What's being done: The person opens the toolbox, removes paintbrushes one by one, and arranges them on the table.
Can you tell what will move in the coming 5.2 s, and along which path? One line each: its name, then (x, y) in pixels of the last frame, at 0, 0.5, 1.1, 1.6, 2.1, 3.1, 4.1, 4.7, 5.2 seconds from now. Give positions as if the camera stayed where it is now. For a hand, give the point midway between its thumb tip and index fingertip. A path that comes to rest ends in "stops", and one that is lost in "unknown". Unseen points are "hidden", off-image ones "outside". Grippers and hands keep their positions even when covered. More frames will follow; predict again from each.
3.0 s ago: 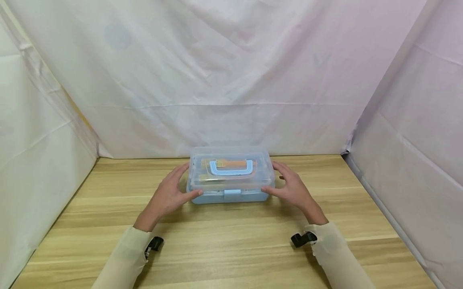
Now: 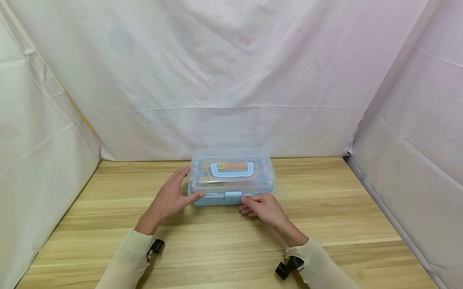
right hand: (242, 204) (241, 203) (241, 204) (241, 203) (240, 202) (240, 203) (241, 208) (239, 216) (238, 215)

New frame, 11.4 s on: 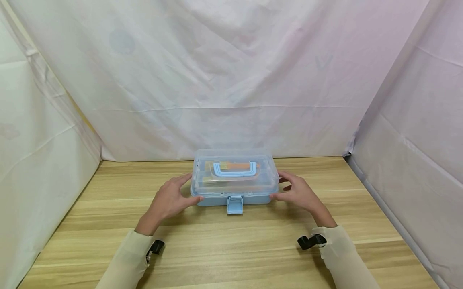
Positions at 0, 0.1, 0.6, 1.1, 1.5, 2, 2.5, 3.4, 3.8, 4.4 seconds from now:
left hand: (197, 186) (197, 186) (196, 184) (196, 183) (197, 183) (196, 181) (196, 181) (194, 179) (193, 176) (193, 171)
right hand: (272, 185) (272, 184) (273, 184) (275, 181) (276, 182) (276, 180) (277, 178) (278, 176) (278, 174) (279, 170)

